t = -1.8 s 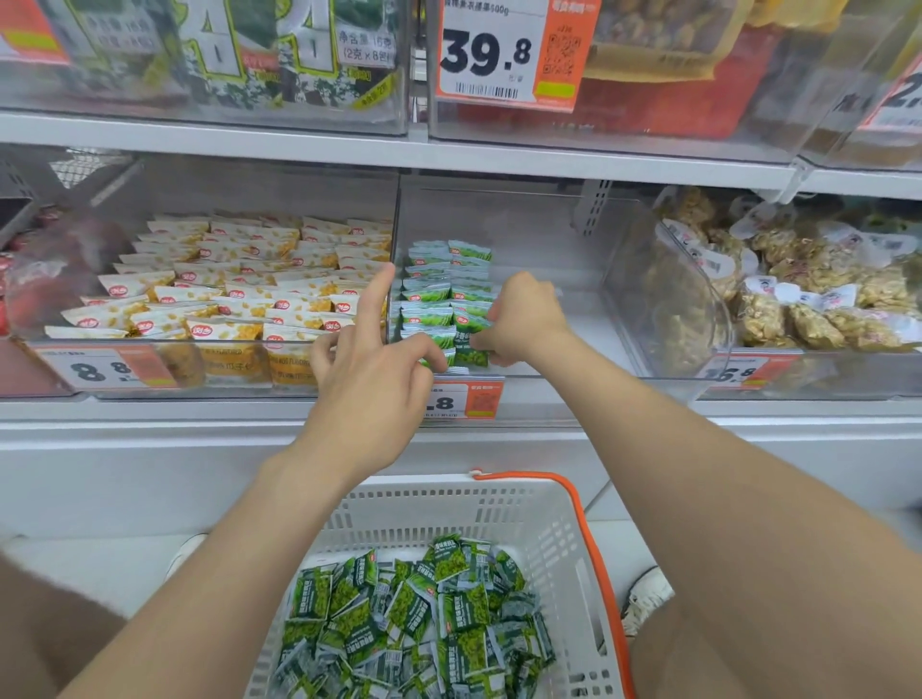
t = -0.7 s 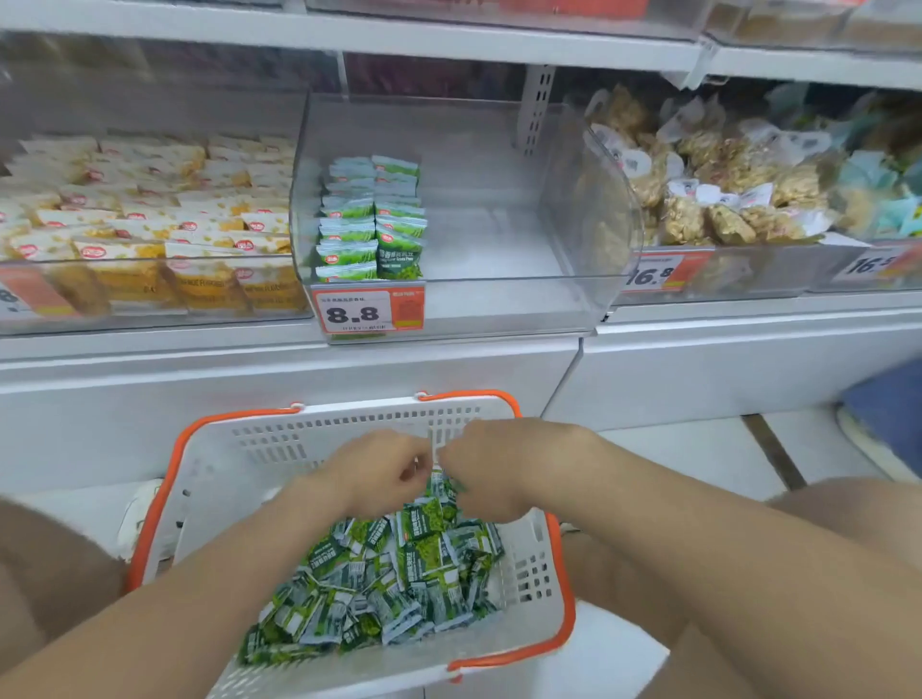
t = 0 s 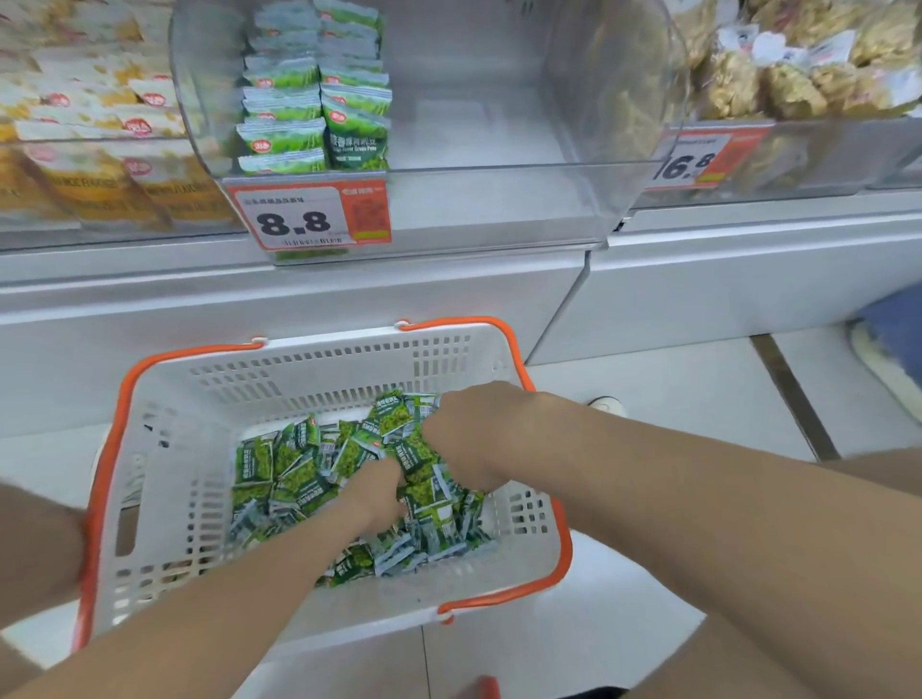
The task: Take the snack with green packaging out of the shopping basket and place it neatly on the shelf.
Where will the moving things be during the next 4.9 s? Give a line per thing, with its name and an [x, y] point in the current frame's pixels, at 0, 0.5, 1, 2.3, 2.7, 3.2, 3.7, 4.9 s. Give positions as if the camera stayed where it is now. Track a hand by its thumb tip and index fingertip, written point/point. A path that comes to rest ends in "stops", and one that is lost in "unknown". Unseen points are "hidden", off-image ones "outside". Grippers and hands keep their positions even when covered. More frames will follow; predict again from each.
green snack packet: hidden [415, 418] [366, 225] [352, 147] stops
left hand: [400, 505]/[390, 492] [401, 412]/[407, 397] [336, 217]/[328, 199] [222, 125]/[263, 107] [231, 99]/[247, 81] [339, 406]/[322, 417] [342, 560]/[406, 527] [386, 347]/[353, 289]
right hand: [465, 446]/[458, 450] [439, 362]/[431, 357] [349, 265]/[346, 220] [348, 164]/[371, 105] [363, 85]/[396, 63] [411, 421]/[419, 424] [455, 506]/[444, 511] [387, 303]/[393, 278]

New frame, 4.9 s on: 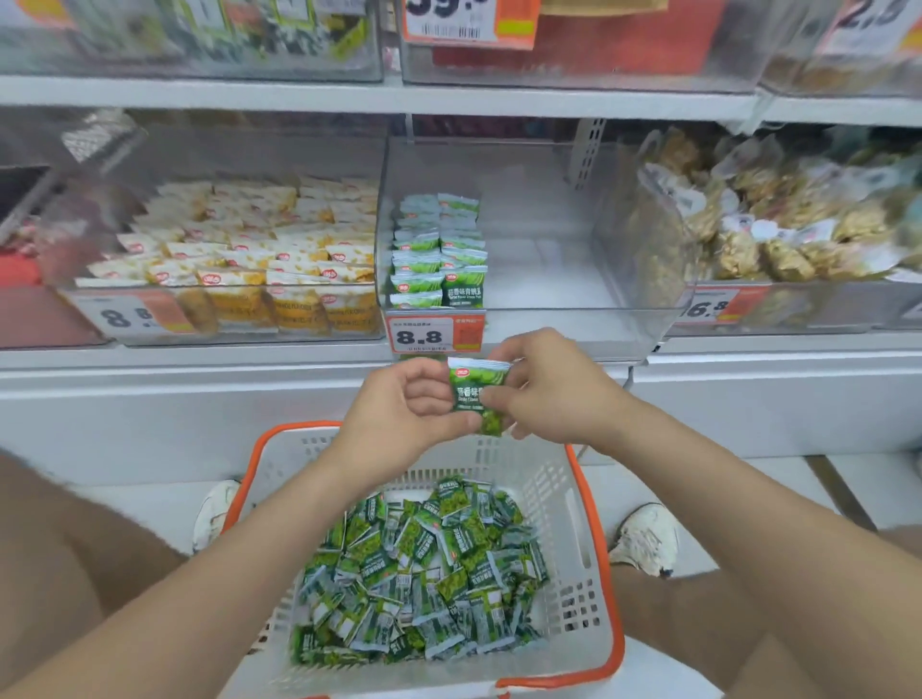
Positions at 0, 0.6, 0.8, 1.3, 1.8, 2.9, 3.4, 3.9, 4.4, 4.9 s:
green snack packet: [477, 392] [504, 247] [478, 279] [456, 293] [459, 295] [459, 295] [459, 295] hidden hidden hidden
green snack packet: hidden hidden hidden hidden hidden hidden [462, 413] [471, 259] [490, 282] [455, 295]
left hand: [479, 428]/[458, 385] [413, 327]/[420, 298] [406, 347]/[419, 311] [395, 356]/[416, 315] [403, 398]/[405, 395] [370, 540]/[380, 530] [442, 430]/[442, 414] [452, 281]/[449, 260] [380, 286]/[429, 280] [402, 315]/[406, 322]
right hand: [482, 396]/[486, 379] [493, 264]/[504, 243] [470, 296]/[484, 265] [462, 308]/[490, 284] [460, 401]/[460, 400] [473, 515]/[463, 519] [473, 421]/[487, 383] [470, 266]/[470, 230] [489, 281]/[479, 260] [471, 308]/[469, 302]

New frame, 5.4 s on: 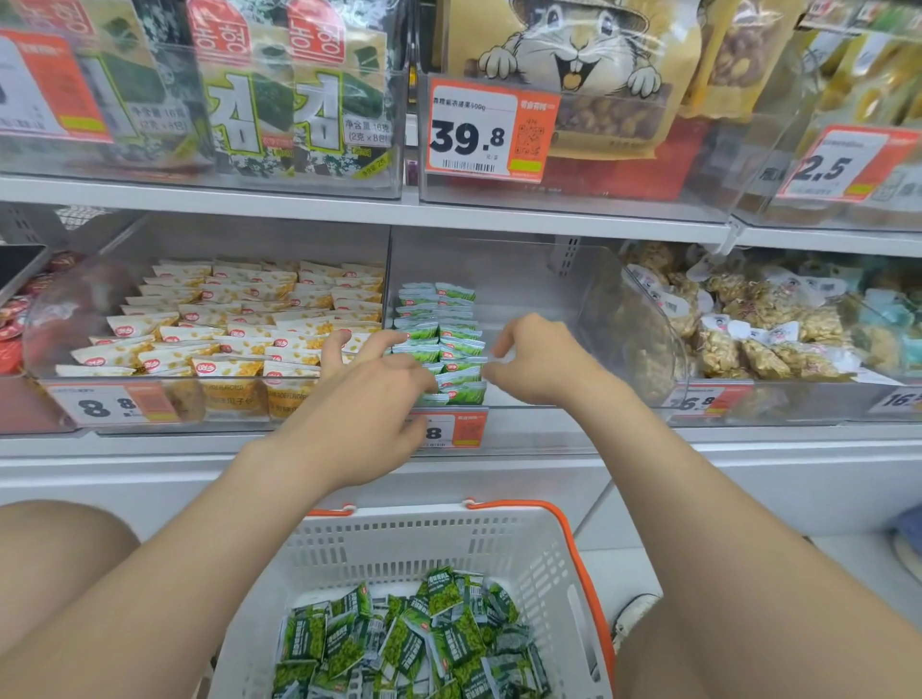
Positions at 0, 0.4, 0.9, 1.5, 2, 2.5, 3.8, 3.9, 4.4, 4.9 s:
green snack packet: hidden hidden hidden hidden [444, 559] [473, 473] [468, 400] [465, 400] [461, 395] [461, 392]
left hand: [425, 413]/[433, 394] [451, 532]/[452, 527] [388, 646]/[382, 661] [395, 659]/[388, 653] [429, 589]/[424, 571] [473, 505]/[461, 478] [405, 418]/[404, 420] [405, 418]/[404, 421] [391, 410]/[417, 413] [398, 413]/[421, 414]
right hand: [496, 370]/[511, 365] [486, 508]/[497, 496] [510, 659]/[501, 663] [509, 661]/[498, 663] [497, 566]/[491, 569] [475, 474]/[484, 466] [451, 405]/[485, 424] [442, 391]/[478, 424] [480, 428]/[488, 437] [458, 416]/[478, 423]

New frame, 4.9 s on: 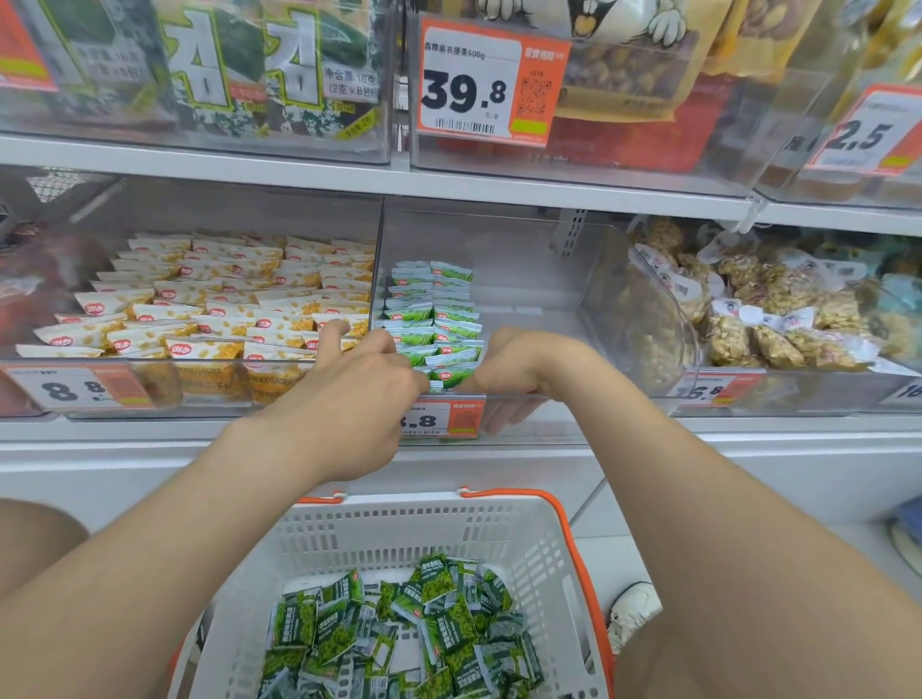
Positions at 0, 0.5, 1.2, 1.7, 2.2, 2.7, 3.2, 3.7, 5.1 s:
green snack packet: hidden hidden hidden hidden [497, 559] [533, 418] [520, 308] [505, 313] [479, 288]
left hand: [387, 401]/[412, 401] [473, 443]/[453, 439] outside [462, 671]/[474, 671] [468, 553]/[486, 546] [530, 452]/[484, 458] [485, 335]/[464, 339] [431, 298]/[421, 315] [435, 321]/[415, 330]
right hand: [452, 404]/[473, 411] [505, 441]/[514, 459] [566, 650]/[557, 658] [540, 651]/[539, 643] [528, 619]/[496, 532] [531, 409]/[532, 374] [522, 310]/[553, 316] [520, 310]/[519, 289] [485, 277]/[479, 281]

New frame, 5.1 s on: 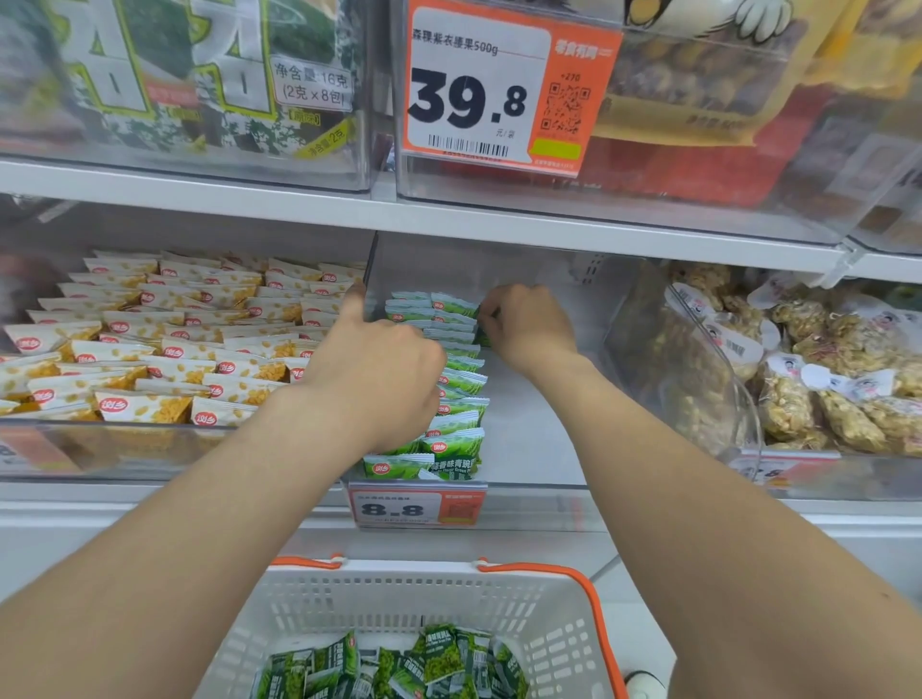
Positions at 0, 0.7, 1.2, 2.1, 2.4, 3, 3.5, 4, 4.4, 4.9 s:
green snack packet: hidden hidden hidden hidden [383, 694] [486, 568] [526, 411] [522, 346] [504, 333] [495, 329]
left hand: [429, 375]/[406, 384] [448, 385]/[455, 384] [425, 680]/[390, 691] outside [397, 675]/[411, 673] [490, 633]/[499, 608] [493, 475]/[465, 435] [445, 363]/[435, 357] [433, 375]/[417, 380] [431, 367]/[416, 378]
right hand: [495, 312]/[487, 317] [539, 345]/[542, 356] [496, 644]/[509, 644] outside outside [499, 579]/[498, 570] [530, 426]/[533, 411] [529, 352]/[531, 316] [505, 342]/[543, 295] [488, 341]/[543, 302]

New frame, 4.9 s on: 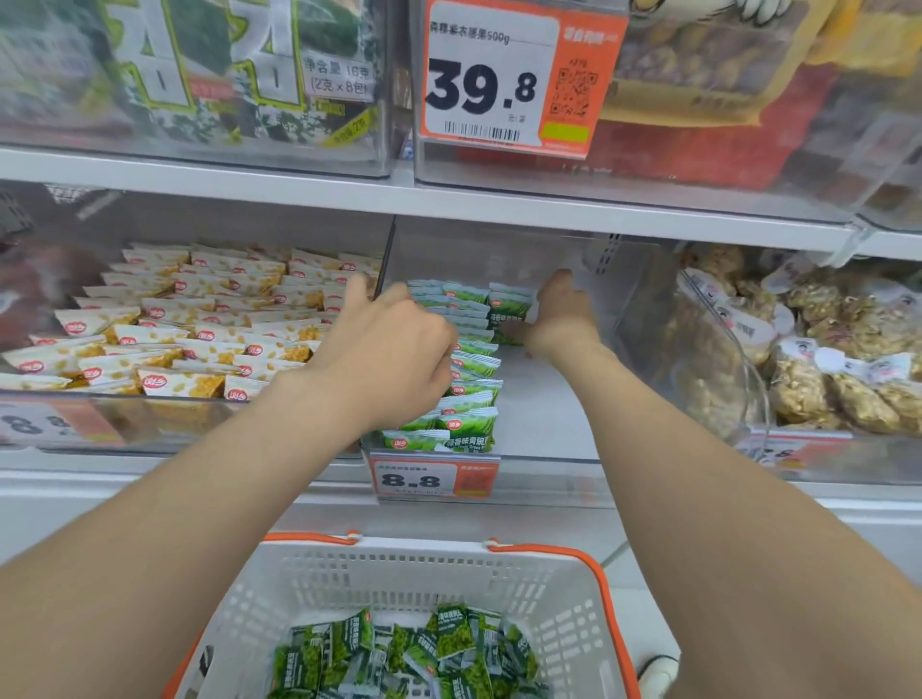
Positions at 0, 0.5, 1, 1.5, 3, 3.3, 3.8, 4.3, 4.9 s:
green snack packet: hidden hidden hidden hidden [516, 466] [561, 384] [528, 348] [510, 328] [509, 328]
left hand: [447, 348]/[432, 359] [467, 403]/[458, 399] [348, 655]/[338, 680] [278, 683]/[302, 655] [494, 471]/[486, 434] [474, 388]/[474, 390] [458, 363]/[453, 372] [457, 364]/[438, 373] [468, 365]/[474, 362]
right hand: [502, 327]/[555, 289] [516, 387]/[506, 399] [474, 684]/outside [438, 698]/outside [509, 498]/[510, 464] [556, 397]/[534, 386] [527, 348]/[558, 345] [506, 337]/[542, 301] [545, 344]/[542, 338]

